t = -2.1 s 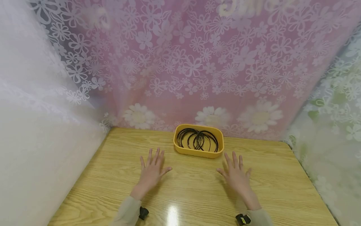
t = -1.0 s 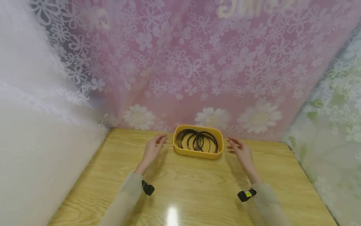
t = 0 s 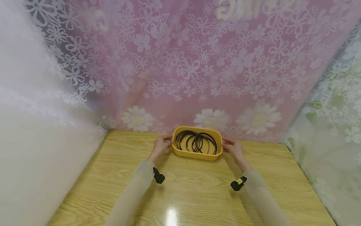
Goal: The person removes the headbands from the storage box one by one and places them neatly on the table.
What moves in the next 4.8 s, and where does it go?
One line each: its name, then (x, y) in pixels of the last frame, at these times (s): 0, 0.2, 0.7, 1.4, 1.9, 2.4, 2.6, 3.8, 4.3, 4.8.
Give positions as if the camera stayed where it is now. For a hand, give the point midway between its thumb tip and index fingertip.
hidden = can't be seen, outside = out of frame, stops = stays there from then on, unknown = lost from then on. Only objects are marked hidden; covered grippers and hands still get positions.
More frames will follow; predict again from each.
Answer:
yellow storage box: (197, 143) (197, 143) (198, 143) (197, 146) (197, 148) (197, 150) (197, 150) (197, 156) (197, 158) (197, 161)
black toothed headband: (206, 144) (206, 144) (206, 144) (206, 146) (206, 148) (206, 150) (206, 150) (206, 156) (206, 158) (207, 161)
black toothed headband: (187, 141) (187, 141) (187, 141) (187, 143) (186, 145) (186, 148) (186, 148) (185, 154) (185, 156) (186, 158)
left hand: (177, 138) (177, 139) (177, 139) (176, 141) (176, 144) (175, 146) (175, 147) (174, 153) (174, 155) (174, 158)
right hand: (226, 141) (225, 142) (225, 142) (225, 143) (225, 145) (225, 146) (225, 147) (226, 153) (227, 155) (228, 158)

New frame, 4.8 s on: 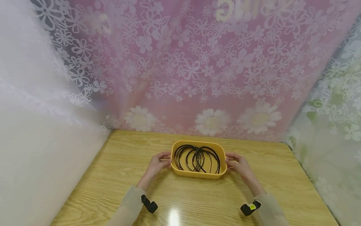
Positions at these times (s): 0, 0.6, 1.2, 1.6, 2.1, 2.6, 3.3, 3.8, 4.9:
yellow storage box: (199, 160) (199, 163) (200, 167) (200, 169) stops
black toothed headband: (208, 159) (208, 163) (209, 166) (209, 169) stops
black toothed headband: (187, 157) (188, 161) (187, 164) (187, 166) stops
left hand: (175, 157) (175, 160) (175, 164) (174, 167) (174, 168) (175, 156) (184, 157) (183, 158) unknown
right hand: (229, 157) (230, 160) (230, 164) (231, 166) (231, 168) (231, 168) (232, 165) (225, 154) (213, 160)

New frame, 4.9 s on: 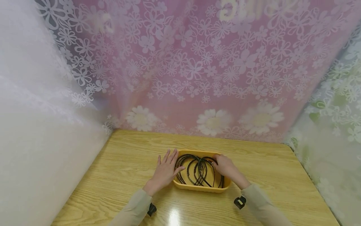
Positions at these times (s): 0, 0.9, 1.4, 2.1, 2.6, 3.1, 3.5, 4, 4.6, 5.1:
black toothed headband: (210, 171) (211, 170) (213, 170) (214, 165) (214, 159) (217, 155) (224, 153) (237, 150) (247, 151) (246, 156)
right hand: (215, 160) (218, 157) (221, 158) (223, 153) (226, 147) (230, 143) (238, 141) (252, 139) (261, 141) (259, 146)

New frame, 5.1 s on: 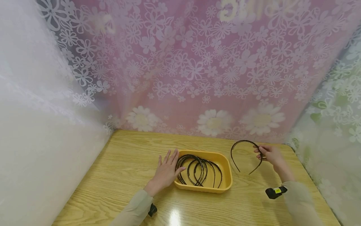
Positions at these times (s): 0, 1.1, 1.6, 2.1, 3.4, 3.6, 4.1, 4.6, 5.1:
black toothed headband: (246, 156) (243, 162) stops
right hand: (260, 147) (258, 153) (255, 154) (253, 155) (255, 146) (254, 145) (249, 144) (240, 142) (228, 143)

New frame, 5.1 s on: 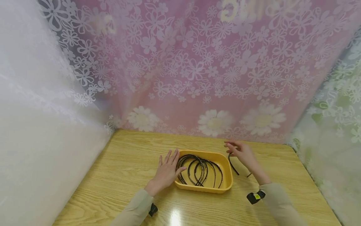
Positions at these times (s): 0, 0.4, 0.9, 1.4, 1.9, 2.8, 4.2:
right hand: (229, 143) (220, 148) (210, 156) (206, 160) (204, 161) (201, 163) (208, 156)

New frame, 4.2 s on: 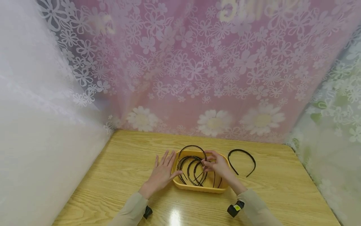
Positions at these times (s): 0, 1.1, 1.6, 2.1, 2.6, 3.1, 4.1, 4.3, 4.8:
black toothed headband: (192, 161) (207, 154) (215, 152) (226, 150) (236, 149) (248, 149) (269, 151) (271, 153) (274, 157)
right hand: (208, 156) (222, 149) (231, 147) (241, 146) (252, 145) (264, 146) (284, 148) (287, 150) (290, 153)

